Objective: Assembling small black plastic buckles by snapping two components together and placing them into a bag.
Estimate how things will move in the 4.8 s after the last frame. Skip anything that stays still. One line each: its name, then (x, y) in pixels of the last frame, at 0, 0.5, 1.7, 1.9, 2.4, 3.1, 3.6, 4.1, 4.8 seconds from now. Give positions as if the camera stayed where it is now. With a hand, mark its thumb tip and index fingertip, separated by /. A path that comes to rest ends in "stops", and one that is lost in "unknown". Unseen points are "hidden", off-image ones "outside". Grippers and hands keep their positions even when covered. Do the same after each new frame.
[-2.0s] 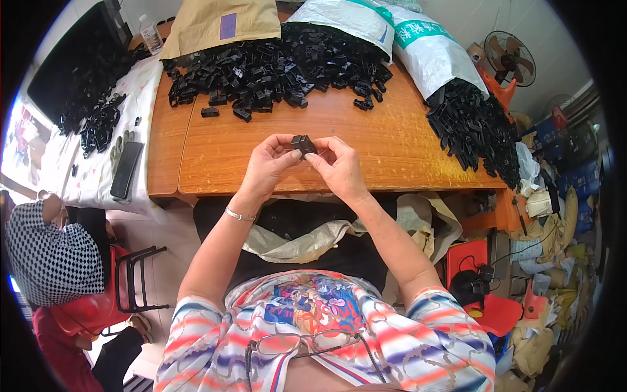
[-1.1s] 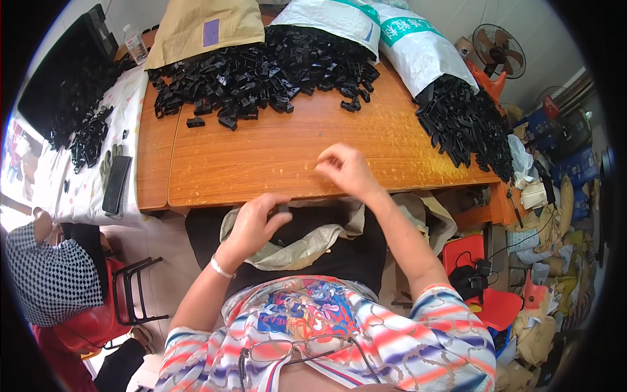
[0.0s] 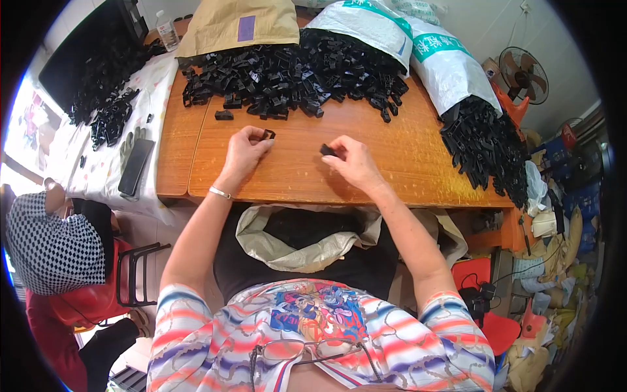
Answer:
black plastic buckle frame: (267, 134) (298, 151) hidden hidden hidden hidden hidden hidden hidden
black plastic buckle insert: (328, 151) (307, 154) hidden hidden hidden hidden hidden hidden hidden
black plastic buckle frame: hidden hidden hidden hidden (281, 127) (291, 154) (308, 153) (301, 152) (301, 170)
black plastic buckle insert: (386, 116) (386, 116) (386, 116) (383, 110) (338, 146) (322, 153) (315, 152) (312, 153) (308, 173)
left hand: (270, 140)/(264, 135) (298, 158)/(296, 151) (286, 193)/(284, 179) (269, 137)/(269, 124) (278, 134)/(273, 131) (297, 159)/(290, 149) (304, 156)/(305, 145) (300, 157)/(300, 146) (307, 173)/(307, 163)
right hand: (323, 158)/(329, 150) (305, 160)/(310, 151) (379, 124)/(385, 119) (379, 114)/(387, 111) (332, 155)/(344, 151) (321, 160)/(324, 151) (313, 158)/(318, 145) (315, 160)/(320, 150) (308, 183)/(318, 173)

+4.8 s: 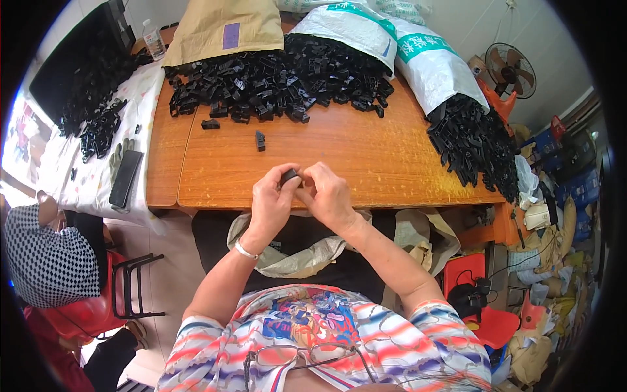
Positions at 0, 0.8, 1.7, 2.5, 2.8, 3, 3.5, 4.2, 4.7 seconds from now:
black plastic buckle frame: (261, 141) (261, 141) (280, 155) (287, 165) (291, 174) (302, 205) hidden hidden hidden
black plastic buckle insert: hidden (361, 105) (333, 142) (299, 165) (301, 175) (306, 206) hidden hidden hidden
black plastic buckle insert: hidden hidden hidden hidden hidden hidden (380, 109) (367, 126) (307, 150)
left hand: (295, 179)/(295, 169) (261, 167)/(255, 158) (277, 160)/(276, 149) (292, 168)/(290, 156) (295, 176)/(293, 165) (296, 206)/(298, 194) (287, 112)/(295, 107) (285, 133)/(288, 128) (292, 142)/(288, 133)
right hand: (296, 189)/(306, 178) (356, 110)/(360, 102) (337, 141)/(341, 136) (303, 168)/(297, 158) (299, 182)/(300, 171) (298, 217)/(306, 206) (348, 156)/(350, 152) (366, 126)/(371, 120) (302, 139)/(300, 126)

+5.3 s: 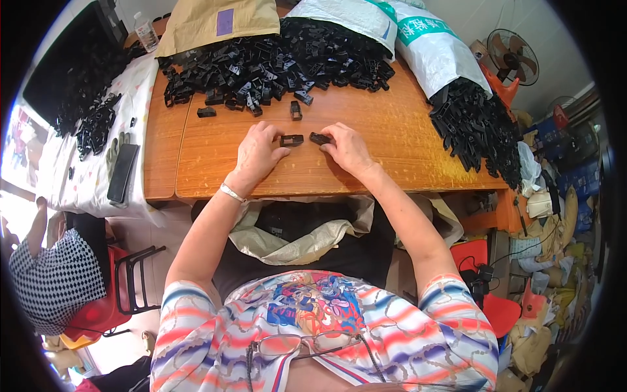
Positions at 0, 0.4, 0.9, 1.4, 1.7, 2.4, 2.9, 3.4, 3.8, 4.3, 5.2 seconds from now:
black plastic buckle insert: (320, 138) (309, 127) (299, 139) (300, 138) (303, 142) hidden hidden hidden hidden hidden hidden
black plastic buckle frame: (296, 110) (296, 110) (296, 110) (296, 110) (296, 110) (294, 105) (297, 132) (294, 136) (292, 137) (299, 139) hidden
black plastic buckle insert: hidden hidden hidden hidden hidden hidden (312, 101) (321, 137) (302, 136) (305, 138) hidden
left hand: (284, 150)/(281, 135) (285, 149)/(279, 138) (285, 148)/(282, 139) (287, 146)/(281, 138) (289, 142)/(281, 140) (302, 114)/(289, 102) (292, 137)/(295, 124) (286, 144)/(283, 132) (288, 145)/(284, 134) (292, 135)/(284, 137) (291, 127)/(288, 123)
right hand: (324, 143)/(324, 133) (312, 135)/(313, 125) (302, 143)/(300, 135) (303, 142)/(299, 133) (299, 149)/(299, 138) (322, 103)/(320, 97) (314, 102)/(318, 97) (321, 140)/(322, 131) (301, 139)/(300, 131) (300, 145)/(301, 136) (310, 86)/(309, 84)

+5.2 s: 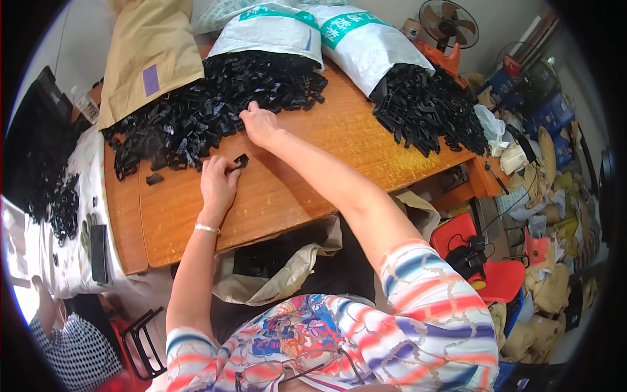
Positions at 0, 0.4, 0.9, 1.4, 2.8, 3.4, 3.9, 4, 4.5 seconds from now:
black plastic buckle frame: (238, 163) (239, 173) (242, 173) (241, 176) hidden hidden hidden hidden hidden
black plastic buckle insert: hidden (242, 143) (254, 165) (248, 171) hidden hidden hidden hidden hidden
black plastic buckle insert: (229, 148) (229, 148) (229, 148) (229, 148) (229, 148) (255, 139) (263, 164) (263, 164) (240, 183)
left hand: (236, 169)/(231, 167) (236, 180)/(231, 167) (239, 181)/(233, 172) (240, 182)/(236, 173) (191, 163)/(188, 159) (231, 194)/(223, 175) (230, 192)/(225, 178) stops
right hand: (245, 121)/(244, 119) (247, 145)/(250, 135) (257, 170)/(258, 161) (250, 177)/(247, 168) (265, 214)/(262, 207) (259, 139)/(259, 134) (271, 164)/(270, 156) (269, 164)/(269, 155) (245, 183)/(242, 175)

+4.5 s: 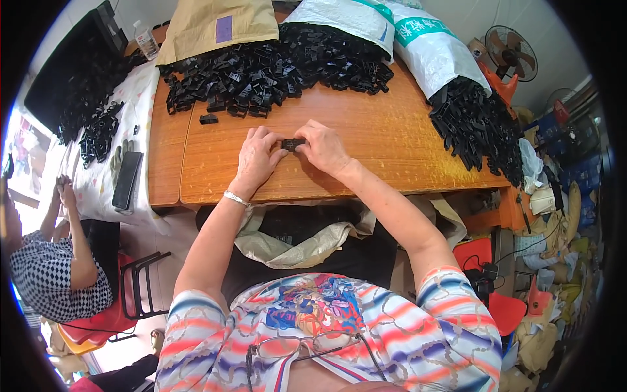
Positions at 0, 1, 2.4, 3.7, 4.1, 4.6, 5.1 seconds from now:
black plastic buckle frame: (289, 144) (299, 197) hidden hidden hidden hidden hidden
black plastic buckle insert: (299, 142) (306, 196) hidden hidden hidden hidden hidden
black plastic buckle frame: hidden hidden (287, 147) (295, 182) hidden hidden hidden
black plastic buckle insert: hidden hidden (304, 137) (302, 180) hidden hidden hidden
black plastic buckle frame: (209, 119) (209, 119) (209, 119) (209, 119) (212, 122) (273, 135) (278, 139)
left hand: (282, 151)/(280, 139) (268, 125)/(263, 120) (285, 155)/(280, 143) (266, 147)/(262, 143) (210, 127)/(207, 118) (271, 138)/(271, 133) (282, 147)/(279, 132)
right hand: (298, 146)/(298, 137) (308, 203)/(307, 191) (308, 145)/(315, 136) (303, 187)/(306, 174) (305, 188)/(306, 179) (327, 83)/(324, 78) (309, 127)/(309, 116)

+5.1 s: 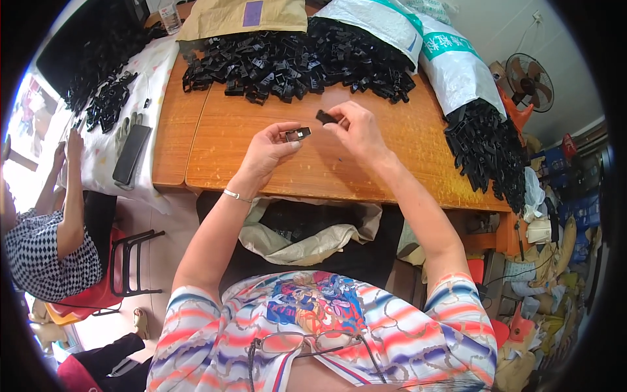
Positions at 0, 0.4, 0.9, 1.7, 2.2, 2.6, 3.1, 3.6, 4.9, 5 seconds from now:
black plastic buckle frame: (298, 133) (305, 147) (305, 156) hidden hidden hidden hidden hidden hidden hidden
black plastic buckle insert: (326, 118) (318, 145) (315, 155) hidden hidden hidden hidden hidden hidden hidden
black plastic buckle frame: hidden hidden hidden hidden (302, 116) (293, 106) (302, 128) (306, 130) hidden hidden
black plastic buckle insert: hidden hidden hidden hidden (349, 86) (346, 120) (321, 122) (318, 135) hidden hidden
left hand: (299, 142)/(298, 126) (308, 152)/(308, 135) (307, 161)/(307, 148) (291, 100)/(289, 85) (301, 119)/(299, 112) (293, 113)/(288, 105) (299, 131)/(300, 118) (306, 139)/(302, 124) (285, 129)/(294, 120) (284, 129)/(286, 121)
right hand: (329, 126)/(331, 115) (315, 152)/(314, 139) (315, 160)/(312, 148) (317, 173)/(322, 166) (350, 88)/(356, 84) (342, 128)/(350, 123) (322, 133)/(328, 125) (315, 141)/(323, 132) (340, 94)/(335, 87) (332, 100)/(333, 92)

